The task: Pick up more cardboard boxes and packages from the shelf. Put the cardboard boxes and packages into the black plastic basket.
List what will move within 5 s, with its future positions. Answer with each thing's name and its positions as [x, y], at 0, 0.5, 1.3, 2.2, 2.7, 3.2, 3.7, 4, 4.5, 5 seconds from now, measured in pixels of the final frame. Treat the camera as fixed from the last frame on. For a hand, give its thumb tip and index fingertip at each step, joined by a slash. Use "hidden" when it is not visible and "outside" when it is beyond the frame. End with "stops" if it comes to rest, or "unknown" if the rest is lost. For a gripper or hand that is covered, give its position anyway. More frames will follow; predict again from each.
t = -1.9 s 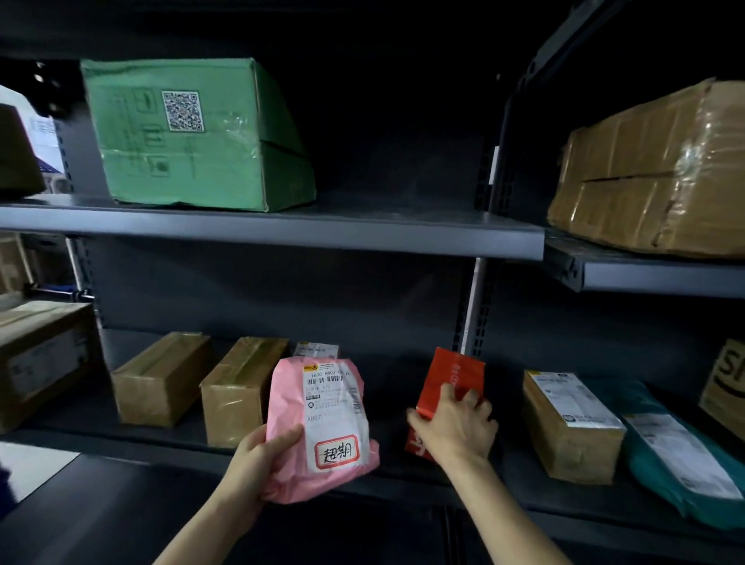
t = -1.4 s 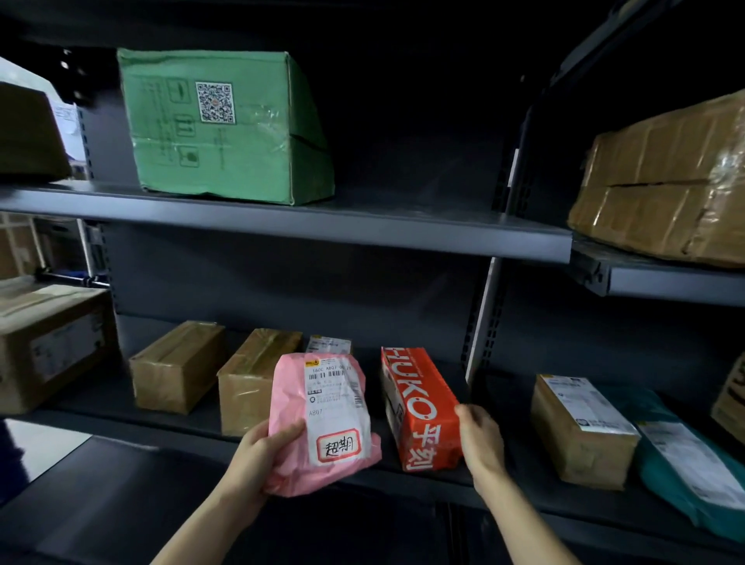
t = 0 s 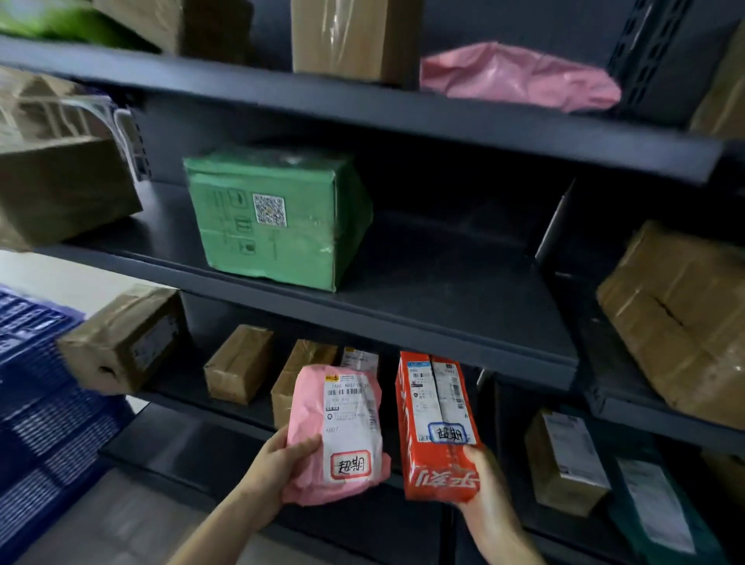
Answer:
pink plastic mailer: [336, 433] [173, 470] hidden outside outside outside outside outside outside outside
red HUKO box: [436, 425] [342, 438] outside outside outside outside outside outside outside outside
left hand: [323, 443]/[323, 430] [61, 529]/[104, 484] unknown
right hand: [460, 450]/[448, 436] [377, 464]/[364, 448] outside outside outside outside outside outside outside outside

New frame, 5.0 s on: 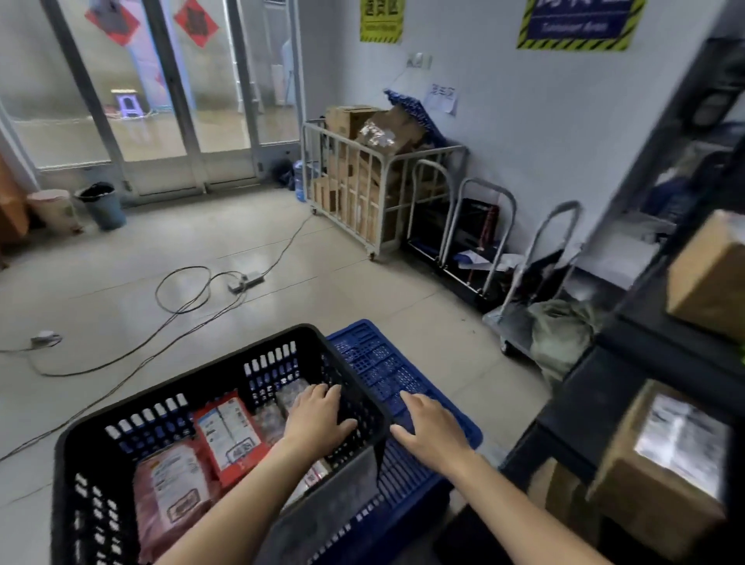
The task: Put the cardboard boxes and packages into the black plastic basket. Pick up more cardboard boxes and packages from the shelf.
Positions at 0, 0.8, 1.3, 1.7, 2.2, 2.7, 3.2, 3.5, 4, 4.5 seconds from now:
left hand: [356, 415]/[338, 379] outside outside outside/[567, 510] [583, 544]/[549, 496] [553, 526]/[550, 525] [542, 540]/[556, 555] [542, 540]/[547, 546] [553, 555]/[546, 541] outside
right hand: [389, 420]/[402, 384] outside outside outside outside outside outside outside outside outside

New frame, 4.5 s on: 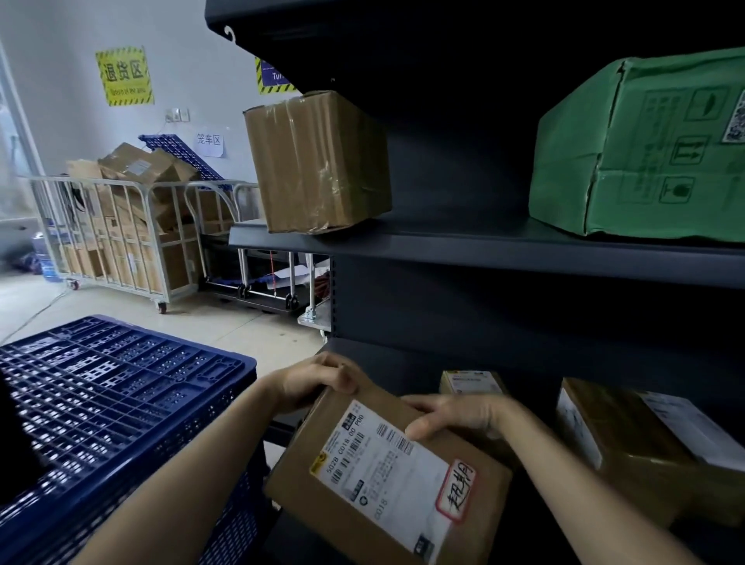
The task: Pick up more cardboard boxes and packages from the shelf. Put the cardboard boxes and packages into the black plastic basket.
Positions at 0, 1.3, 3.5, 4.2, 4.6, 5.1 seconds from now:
large flat cardboard box with red-bordered sticker: [390, 480] [428, 360] [410, 383] [394, 367] [145, 295] hidden
tape-wrapped cardboard box with scribbled label: [623, 448] [608, 457] [555, 435] [555, 435] [555, 435] hidden
narrow cardboard box with long white label: [702, 445] [702, 445] [678, 439] [676, 411] hidden hidden
left hand: [353, 394]/[368, 397] [384, 380]/[399, 377] [364, 391]/[376, 396] [352, 403]/[358, 406] [89, 400]/[142, 406] unknown
right hand: [400, 439]/[379, 417] [588, 440]/[615, 413] [651, 465]/[689, 435] [437, 394]/[427, 394] [277, 365]/[255, 374] unknown

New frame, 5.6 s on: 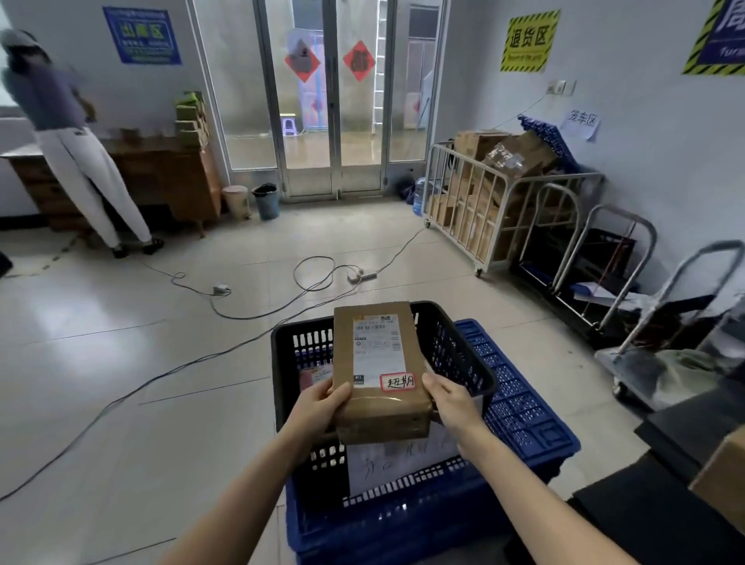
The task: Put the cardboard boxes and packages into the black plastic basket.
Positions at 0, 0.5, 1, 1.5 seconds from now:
large flat cardboard box with red-bordered sticker: [378, 370] [384, 323] [420, 356] [419, 365]
left hand: [350, 382]/[355, 372] [370, 345]/[367, 337] [402, 369]/[397, 358] [409, 393]/[402, 378]
right hand: [423, 372]/[413, 365] [416, 324]/[409, 322] [438, 365]/[436, 359] [439, 371]/[438, 361]

